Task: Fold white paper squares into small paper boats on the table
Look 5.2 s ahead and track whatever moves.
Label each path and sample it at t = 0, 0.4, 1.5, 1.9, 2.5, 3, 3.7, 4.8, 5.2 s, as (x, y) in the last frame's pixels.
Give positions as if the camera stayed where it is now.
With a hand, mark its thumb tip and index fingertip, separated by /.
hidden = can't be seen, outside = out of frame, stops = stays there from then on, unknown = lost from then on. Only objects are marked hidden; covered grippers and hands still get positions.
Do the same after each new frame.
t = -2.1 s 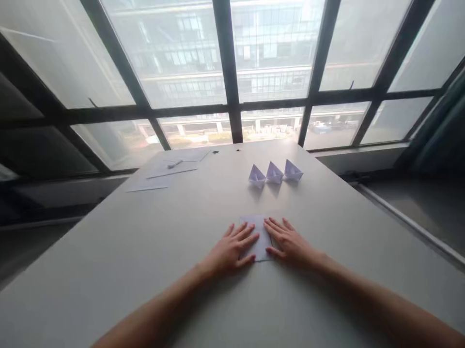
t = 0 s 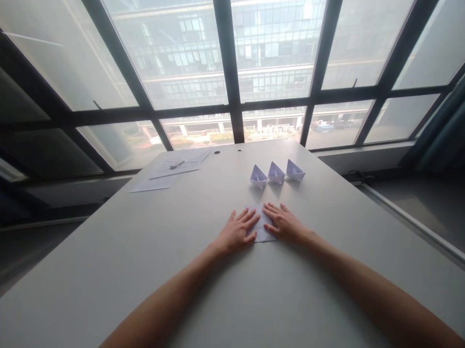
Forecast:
right hand: (265, 226)/(261, 209) (264, 228)/(260, 208) (266, 223)/(261, 207) (267, 224)/(262, 214) (266, 228)/(260, 220) (261, 222)/(265, 228) (283, 205)/(284, 205) (265, 227)/(258, 217) (266, 227)/(259, 217)

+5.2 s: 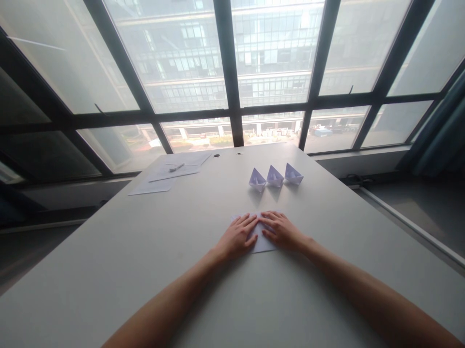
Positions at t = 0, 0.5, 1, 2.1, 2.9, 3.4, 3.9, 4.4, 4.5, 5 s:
right hand: (264, 231)/(257, 221) (276, 214)/(274, 205) (276, 216)/(272, 208) (266, 225)/(266, 230) (264, 230)/(256, 226) (273, 213)/(270, 213) (273, 227)/(268, 222) (272, 230)/(266, 222) stops

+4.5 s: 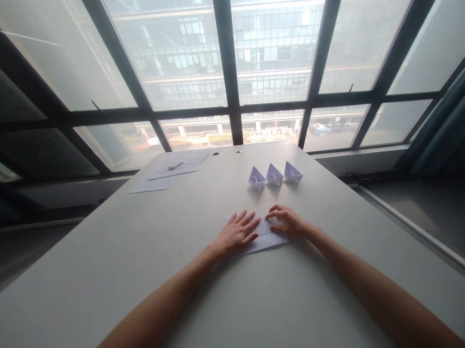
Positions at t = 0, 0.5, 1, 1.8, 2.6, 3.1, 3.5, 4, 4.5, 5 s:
left hand: (258, 235)/(262, 220) (258, 235)/(263, 221) (258, 235)/(263, 222) (260, 243)/(265, 230) stops
right hand: (271, 228)/(265, 220) (269, 229)/(263, 222) (270, 227)/(263, 219) (269, 223)/(264, 220) (268, 226)/(262, 224) (269, 221)/(262, 217) (272, 218)/(264, 216) (274, 223)/(263, 218) (273, 224)/(264, 220) (270, 224)/(264, 222)

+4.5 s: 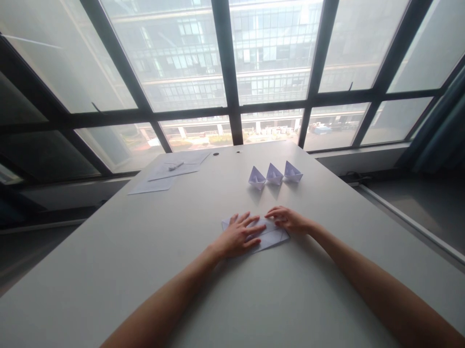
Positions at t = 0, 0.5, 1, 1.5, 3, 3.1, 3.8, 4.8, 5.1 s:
left hand: (260, 241)/(266, 228) (260, 241)/(266, 228) (259, 241)/(266, 228) (259, 242)/(266, 228) (259, 242)/(266, 227) (259, 241)/(266, 227) (260, 239)/(261, 218) unknown

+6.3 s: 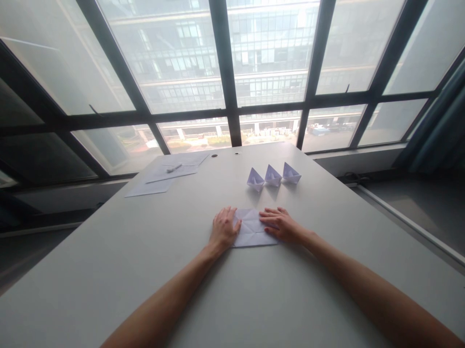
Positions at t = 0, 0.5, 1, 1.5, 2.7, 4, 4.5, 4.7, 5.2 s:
white folded paper sheet: (251, 228) (253, 228) (256, 229) (255, 234) (255, 238) (257, 237) (257, 237) (257, 236) (257, 232)
left hand: (239, 220)/(238, 209) (245, 219)/(245, 202) (253, 233)/(259, 231) (246, 225)/(255, 221) (250, 235)/(257, 219) unknown
right hand: (266, 229)/(257, 222) (265, 229)/(257, 222) (265, 229)/(258, 222) (268, 224)/(263, 227) (263, 234)/(259, 235) (269, 211)/(267, 217) (270, 213)/(270, 222) (268, 214)/(269, 222) (267, 223)/(265, 227)

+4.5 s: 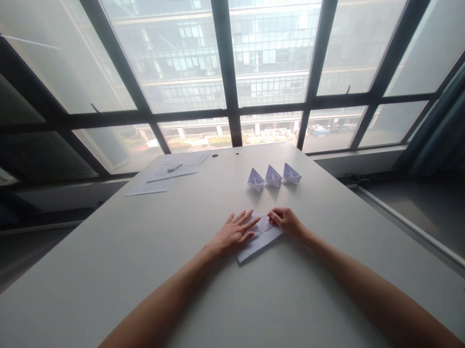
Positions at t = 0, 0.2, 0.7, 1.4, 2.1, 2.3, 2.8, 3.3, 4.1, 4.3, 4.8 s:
white folded paper sheet: (257, 237) (257, 237) (257, 232) (258, 226) (257, 225) stops
left hand: (254, 235)/(261, 219) (254, 235)/(259, 218) (252, 229)/(257, 224) (256, 241)/(259, 220) (249, 225)/(251, 224) (243, 221)/(249, 216) (256, 237)/(264, 225) (259, 243)/(263, 219) (257, 241)/(259, 222) (257, 242)/(261, 223) (245, 224)/(245, 212)
right hand: (270, 213)/(270, 222) (268, 214)/(269, 223) (267, 224)/(265, 227) (268, 224)/(264, 226) (271, 225)/(265, 226) (272, 220)/(264, 218) (270, 221)/(266, 225) (258, 239)/(253, 217) (261, 223)/(266, 210) (267, 218)/(267, 209) (271, 219)/(269, 214)

